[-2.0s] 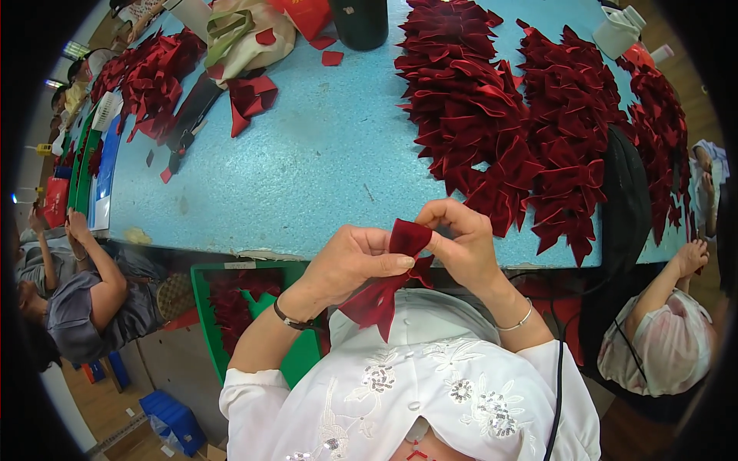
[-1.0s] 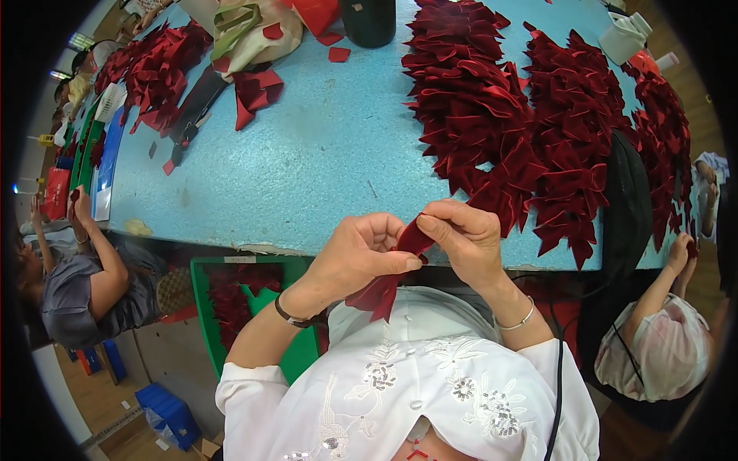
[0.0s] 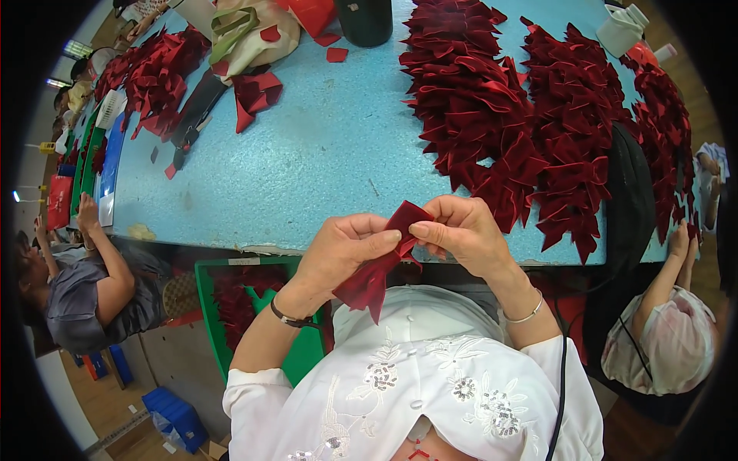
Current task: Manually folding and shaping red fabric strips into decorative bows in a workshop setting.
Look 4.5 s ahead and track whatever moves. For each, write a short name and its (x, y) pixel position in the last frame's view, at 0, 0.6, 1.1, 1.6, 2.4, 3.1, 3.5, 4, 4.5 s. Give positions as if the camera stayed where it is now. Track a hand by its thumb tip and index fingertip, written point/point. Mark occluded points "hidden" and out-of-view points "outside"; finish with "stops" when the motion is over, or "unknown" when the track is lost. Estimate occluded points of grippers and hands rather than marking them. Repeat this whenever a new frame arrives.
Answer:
dark red velvet ribbon bow: (389, 256) (391, 256) (394, 259) (380, 271) (349, 250) (353, 224) (385, 225) (388, 225) (386, 240)
left hand: (395, 235)/(398, 230) (397, 238)/(400, 234) (404, 244)/(407, 238) (395, 263)/(397, 257) (348, 257)/(346, 221) (356, 233)/(351, 207) (390, 230)/(379, 205) (392, 232)/(378, 199) (388, 243)/(381, 212)
right hand: (414, 229)/(417, 230) (412, 232)/(413, 232) (420, 227)/(418, 223) (395, 226)/(398, 224) (377, 292)/(373, 276) (401, 249)/(396, 240) (391, 275)/(391, 260) (408, 265)/(404, 246) (444, 249)/(441, 232)

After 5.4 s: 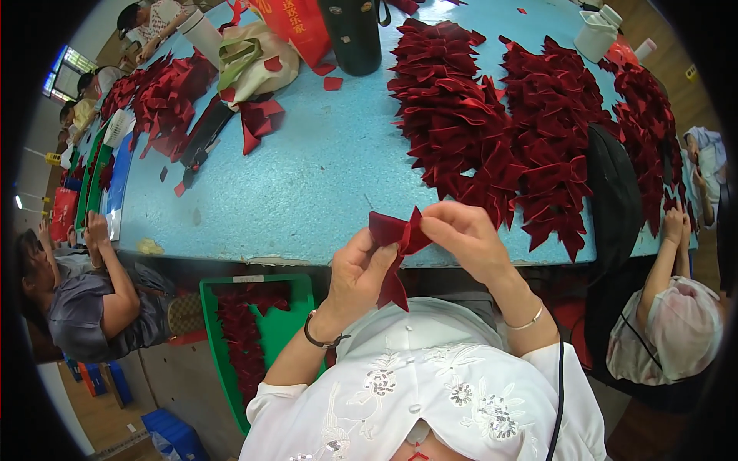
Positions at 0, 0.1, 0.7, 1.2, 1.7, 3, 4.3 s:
dark red velvet ribbon bow: (399, 245) (406, 242) (377, 229) (386, 248) (376, 233) (368, 225) (345, 235)
left hand: (389, 242)/(399, 230) (397, 239)/(406, 229) (374, 224)/(376, 227) (381, 240)/(383, 234) (372, 220)/(376, 217) (373, 208)/(376, 214) (355, 242)/(356, 230)
right hand: (435, 216)/(430, 217) (422, 227)/(418, 232) (412, 217)/(413, 210) (408, 232)/(405, 214) (403, 220)/(402, 206) (398, 215)/(391, 207) (361, 221)/(362, 214)

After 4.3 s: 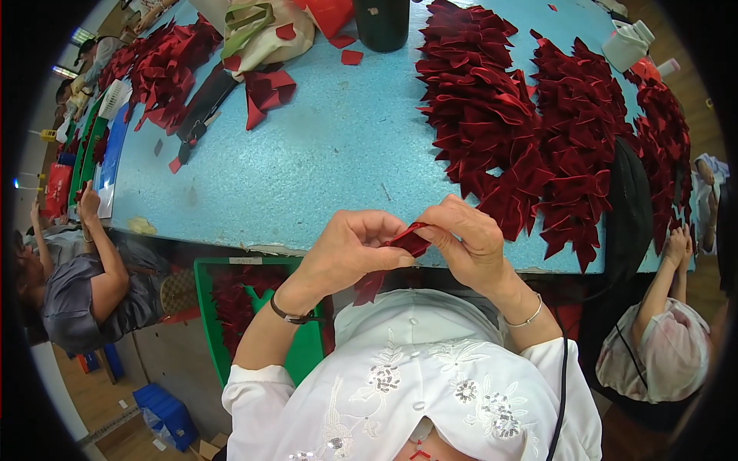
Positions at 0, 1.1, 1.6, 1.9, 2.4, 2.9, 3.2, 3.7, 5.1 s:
dark red velvet ribbon bow: (399, 245) (420, 237) (383, 214) (329, 196) (308, 183) (266, 209) (268, 207) (278, 180) (291, 178)
left hand: (410, 254)/(409, 238) (422, 251)/(422, 242) (368, 223)/(373, 205) (306, 208)/(300, 190) (302, 219)/(298, 190) (274, 237)/(269, 215) (239, 211)/(234, 199) (261, 166)/(260, 155) (280, 192)/(265, 186)
right hand: (420, 230)/(423, 222) (433, 230)/(435, 223) (399, 200)/(402, 196) (355, 184)/(362, 179) (324, 171)/(329, 168) (277, 209)/(275, 203) (278, 209)/(273, 202) (287, 187)/(280, 174) (300, 185)/(293, 165)

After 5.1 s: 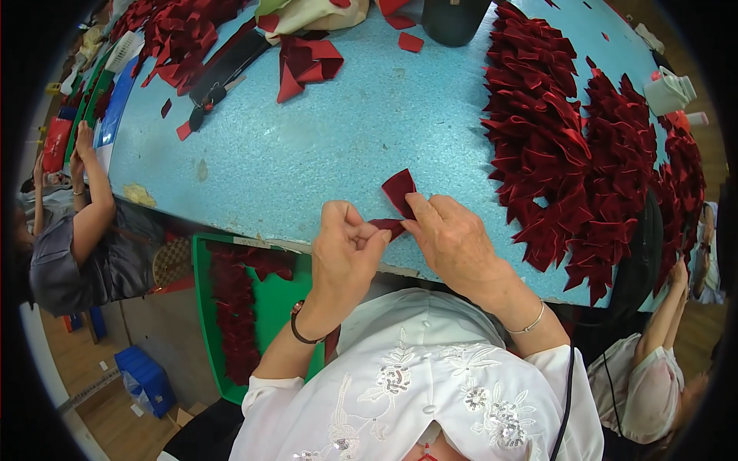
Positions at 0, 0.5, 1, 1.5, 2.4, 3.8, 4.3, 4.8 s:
dark red velvet ribbon bow: (405, 214) (688, 323) (658, 304) (413, 263) (449, 237) (592, 303) (638, 418) (637, 426)
left hand: (385, 230)/(361, 216) (687, 360)/(691, 340) (638, 342)/(656, 315) (385, 318)/(405, 295) (449, 227)/(451, 214) (586, 323)/(587, 301) (642, 418)/(646, 400) (643, 422)/(645, 412)
right hand: (415, 225)/(414, 198) (668, 331)/(681, 320) (645, 328)/(658, 312) (420, 281)/(433, 257) (464, 263)/(467, 239) (629, 312)/(635, 301) (654, 402)/(660, 396) (654, 405)/(658, 404)

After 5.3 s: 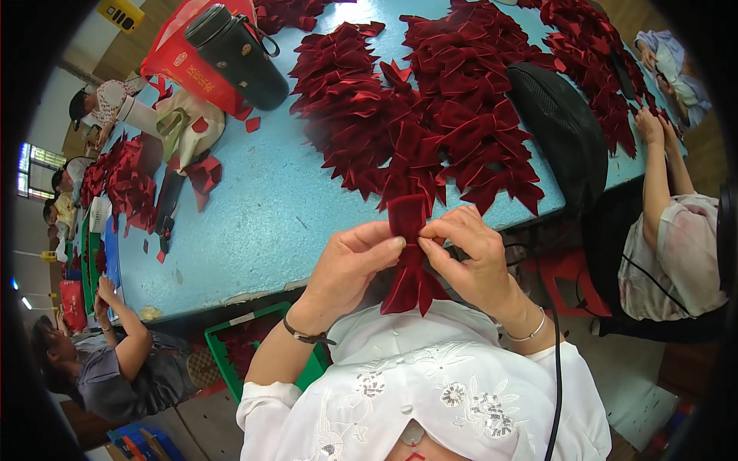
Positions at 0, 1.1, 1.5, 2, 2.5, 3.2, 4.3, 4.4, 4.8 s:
dark red velvet ribbon bow: (411, 250) (527, 375) (310, 324) (319, 284) (365, 269) (351, 285) (341, 311) (339, 313) (325, 305)
left hand: (395, 243)/(406, 230) (524, 370)/(525, 359) (306, 324)/(312, 309) (320, 298)/(317, 273) (364, 282)/(363, 258) (356, 293)/(353, 272) (349, 300)/(356, 293) (351, 301)/(357, 294) (343, 298)/(344, 293)
right hand: (429, 244)/(429, 236) (550, 357)/(564, 354) (333, 320)/(328, 323) (322, 292)/(325, 280) (369, 278)/(367, 262) (357, 300)/(352, 285) (343, 278)/(344, 271) (338, 282)/(337, 275) (339, 268)/(341, 251)

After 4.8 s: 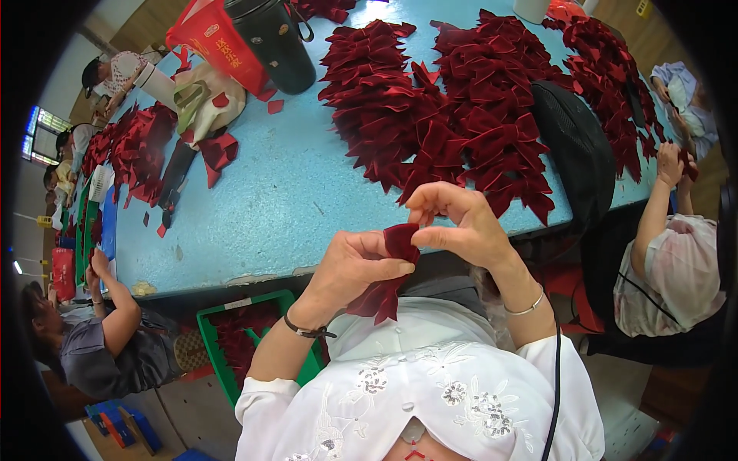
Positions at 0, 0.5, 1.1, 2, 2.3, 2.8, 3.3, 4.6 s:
dark red velvet ribbon bow: (392, 270) (679, 352) hidden hidden hidden hidden (511, 318) (340, 219)
left hand: (409, 264)/(410, 260) (689, 332)/(681, 339) unknown
right hand: (415, 231)/(416, 216) (696, 314)/(691, 293) unknown

